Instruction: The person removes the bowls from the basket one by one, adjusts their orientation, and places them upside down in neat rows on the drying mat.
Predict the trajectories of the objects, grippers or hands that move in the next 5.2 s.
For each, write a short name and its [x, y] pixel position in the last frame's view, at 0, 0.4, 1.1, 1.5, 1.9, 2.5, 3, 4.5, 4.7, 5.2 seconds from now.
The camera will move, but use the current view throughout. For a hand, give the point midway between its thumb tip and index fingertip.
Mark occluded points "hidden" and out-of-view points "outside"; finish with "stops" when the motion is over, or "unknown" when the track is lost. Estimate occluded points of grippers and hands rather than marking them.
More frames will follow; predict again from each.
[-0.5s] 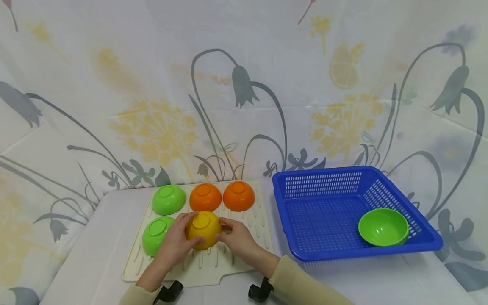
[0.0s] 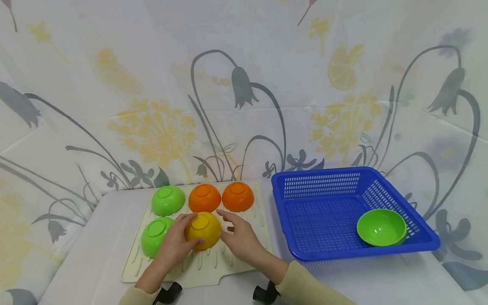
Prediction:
green plastic bowl: [381, 228] [381, 228] [381, 228] [381, 228] [381, 228] [366, 228] [344, 209] [266, 234] [256, 234] [238, 234]
left hand: [204, 225] [204, 226] [203, 226] [204, 226] [204, 226] [204, 226] [204, 226] [207, 225] [219, 230] [229, 232]
right hand: [221, 221] [236, 206] [321, 177] [356, 194] [367, 208] [367, 210] [353, 196] [281, 216] [272, 217] [256, 218]

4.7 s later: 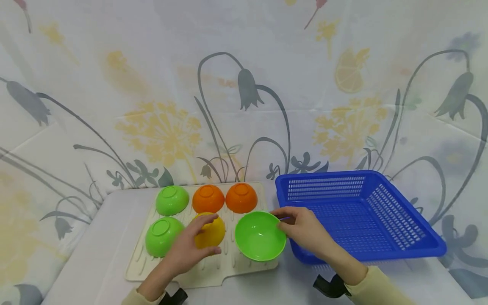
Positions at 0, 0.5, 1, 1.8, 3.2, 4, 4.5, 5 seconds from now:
green plastic bowl: [260, 236] [242, 235] [237, 235] [232, 229] [234, 231] [236, 232] [241, 228] [245, 228]
left hand: [223, 230] [232, 233] [224, 232] [221, 230] [226, 230] [233, 235] [239, 231] [246, 225]
right hand: [276, 219] [260, 220] [255, 221] [248, 220] [250, 219] [252, 222] [256, 222] [260, 221]

